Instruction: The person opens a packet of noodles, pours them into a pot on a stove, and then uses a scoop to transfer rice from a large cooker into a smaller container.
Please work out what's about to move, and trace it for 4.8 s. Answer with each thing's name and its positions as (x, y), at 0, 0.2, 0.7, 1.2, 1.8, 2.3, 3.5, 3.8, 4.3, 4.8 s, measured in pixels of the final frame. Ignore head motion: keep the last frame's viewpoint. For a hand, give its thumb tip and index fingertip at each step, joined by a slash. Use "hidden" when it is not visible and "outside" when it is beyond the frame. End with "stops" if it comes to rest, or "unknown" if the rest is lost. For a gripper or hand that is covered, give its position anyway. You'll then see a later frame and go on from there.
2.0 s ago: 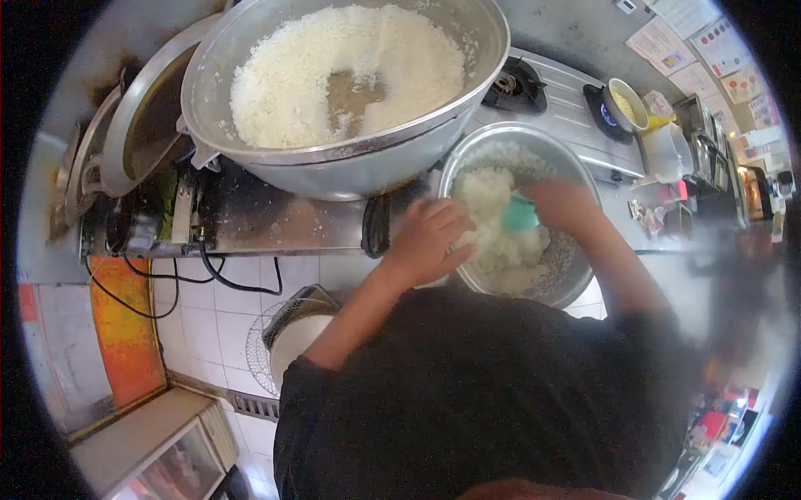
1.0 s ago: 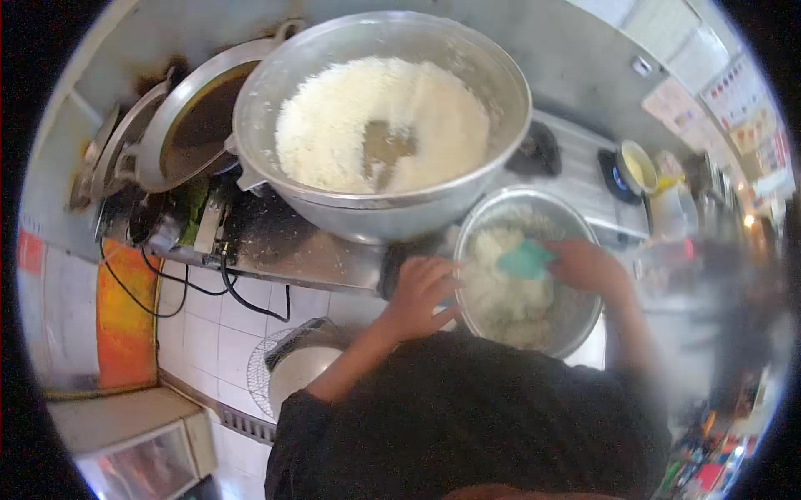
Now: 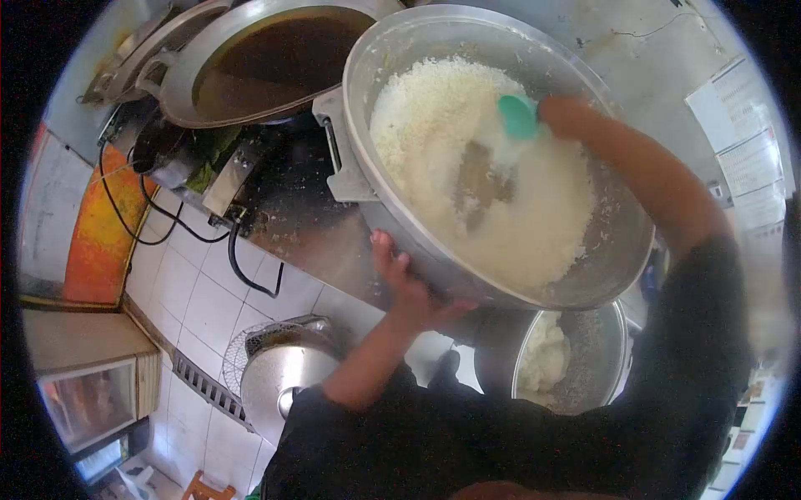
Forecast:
teal plastic rice scoop: (518, 117) (514, 127) (471, 148) (454, 198) (462, 217) (494, 227) (610, 351) (596, 345) (578, 328) (639, 329)
left hand: (475, 302)/(404, 251) (474, 306)/(407, 254) (470, 304)/(402, 255) (470, 305)/(401, 263) (469, 292)/(420, 265) (476, 295)/(416, 260) (545, 393)/(548, 373) (543, 387)/(542, 369) (537, 389)/(540, 369) (432, 329)/(401, 293)
right hand: (557, 117)/(553, 112) (552, 133)/(540, 120) (509, 159)/(505, 151) (494, 208)/(489, 202) (506, 232)/(499, 232) (511, 256)/(504, 250) (619, 374)/(628, 345) (608, 352)/(608, 345) (593, 340)/(594, 333) (658, 344)/(661, 331)

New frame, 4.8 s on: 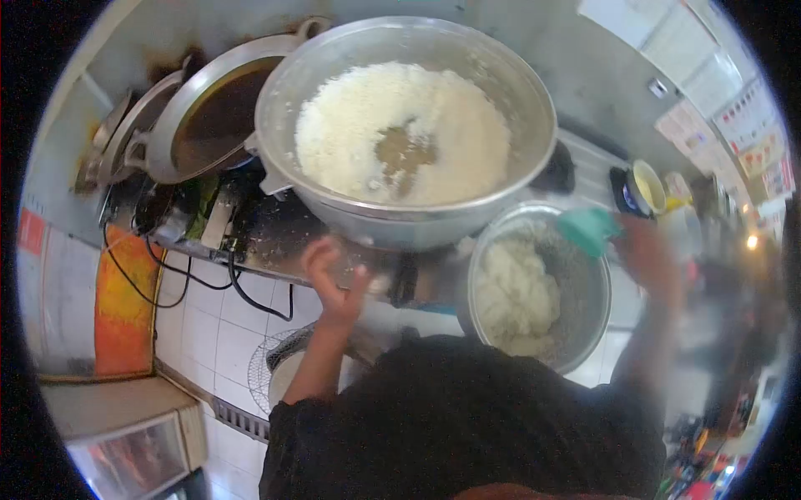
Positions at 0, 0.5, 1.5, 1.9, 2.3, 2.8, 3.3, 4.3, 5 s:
teal plastic rice scoop: (587, 230) (400, 109) (399, 164) (473, 117) (588, 227) (553, 311) (574, 287) (540, 293) (537, 260)
left hand: (370, 276)/(335, 250) (387, 236)/(297, 203) unknown
right hand: (614, 238)/(615, 225) (430, 108)/(423, 99) (413, 183)/(414, 183) (492, 140)/(488, 137) (612, 246)/(609, 221) (573, 317)/(557, 292) (596, 296)/(587, 271) (552, 289)/(552, 274) (543, 263)/(543, 245)

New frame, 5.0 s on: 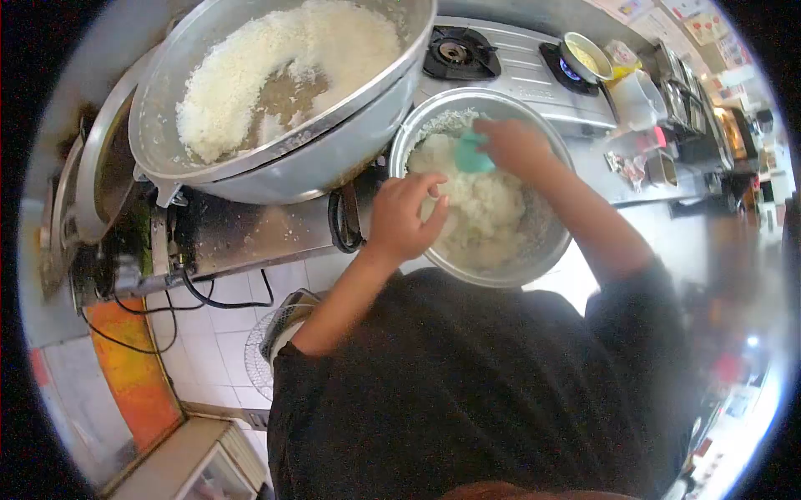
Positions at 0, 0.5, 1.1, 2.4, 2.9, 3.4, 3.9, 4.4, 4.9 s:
teal plastic rice scoop: (473, 152) (484, 197) (458, 182) (482, 185) (282, 13) (276, 25) (265, 114) (272, 149) (231, 98)
large aluminium rice cooker inner pot: (283, 81) (283, 81) (283, 81) (283, 81) (283, 81) (273, 77) (269, 85) (267, 84) (280, 80)
left hand: (445, 201)/(443, 182) (439, 194)/(440, 176) (443, 201)/(443, 183) (427, 224)/(426, 204) (232, 199)/(188, 210) (233, 202)/(204, 201) (226, 209)/(203, 203) (239, 201)/(204, 202) (235, 220)/(219, 203)
right hand: (480, 153)/(474, 134) (487, 190)/(480, 170) (467, 174)/(460, 155) (492, 184)/(482, 157) outside (301, 13)/(288, 2) (291, 84)/(273, 84) (289, 127)/(296, 124) (266, 83)/(282, 92)

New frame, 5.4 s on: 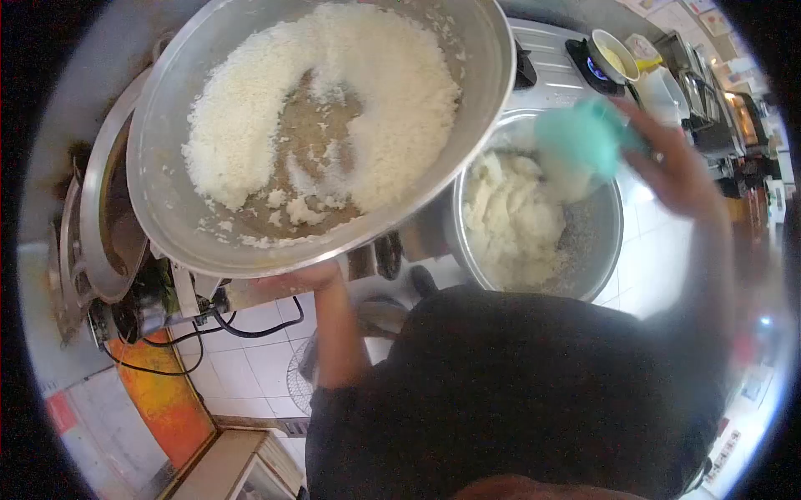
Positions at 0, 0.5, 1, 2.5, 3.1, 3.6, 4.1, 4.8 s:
teal plastic rice scoop: (581, 137) (530, 193) (391, 25) (332, 158) (297, 169) (306, 147) (314, 135) (582, 104)
large aluminium rice cooker inner pot: (318, 125) (315, 116) (296, 104) (296, 108) (289, 66) stops
left hand: (270, 272)/(238, 257) (265, 270)/(245, 250) (273, 268)/(247, 252) (264, 258)/(235, 250) (298, 286)/(269, 285) (304, 366)/(278, 361) (314, 351)/(288, 354) (362, 343)/(326, 340)
right hand: (622, 150)/(603, 103) (560, 204)/(548, 177) outside (322, 180)/(334, 171) (292, 183)/(322, 178) (300, 172)/(318, 171) (274, 162)/(280, 164) (618, 120)/(613, 130)

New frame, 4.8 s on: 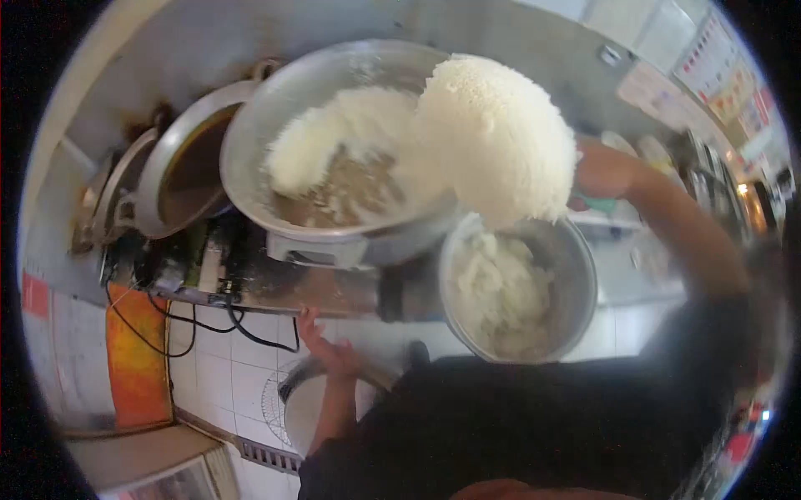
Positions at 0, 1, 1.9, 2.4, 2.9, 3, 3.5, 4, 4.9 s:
teal plastic rice scoop: (551, 187) (535, 267) stops
left hand: (345, 336)/(319, 321) (611, 356)/(621, 335) unknown
right hand: (547, 184)/(548, 193) (609, 312)/(612, 288) unknown

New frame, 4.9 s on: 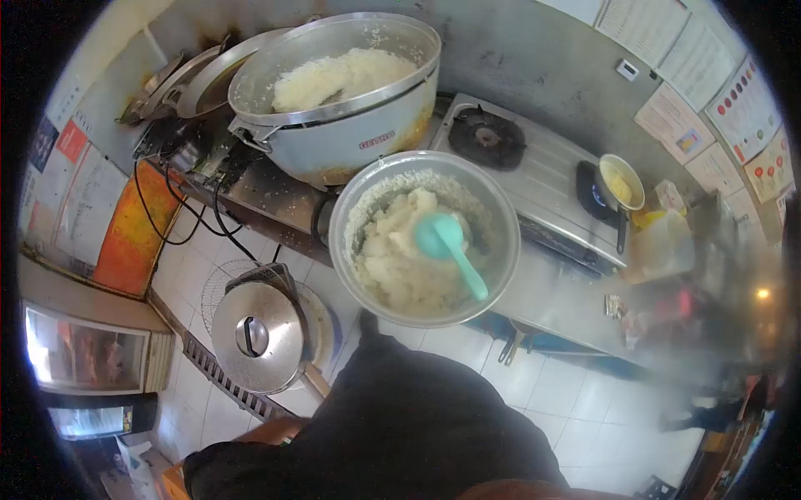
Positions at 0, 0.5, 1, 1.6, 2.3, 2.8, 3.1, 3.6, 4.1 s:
teal plastic rice scoop: (443, 240) (443, 240) (443, 240) (453, 82) (386, 83) (364, 85) (355, 86) (326, 104) (313, 108)
large aluminium rice cooker inner pot: (335, 72) (335, 72) (335, 72) (335, 72) (335, 72) (345, 63) (344, 68) (335, 88) (334, 95)
left hand: (327, 413)/(318, 410) (285, 380)/(284, 383) (253, 318)/(253, 319) (256, 236)/(263, 234) (229, 241)/(235, 238) (277, 157)/(255, 130) (281, 154)/(257, 129) (271, 155)/(244, 127) (268, 172)/(250, 149)
right hand: (517, 377)/(520, 375) (500, 383)/(502, 384) (510, 350)/(514, 354) (453, 100)/(468, 69) (354, 77)/(360, 75) (371, 94)/(369, 91) (363, 85)/(369, 80) (342, 113)/(345, 111) (297, 110)/(300, 112)

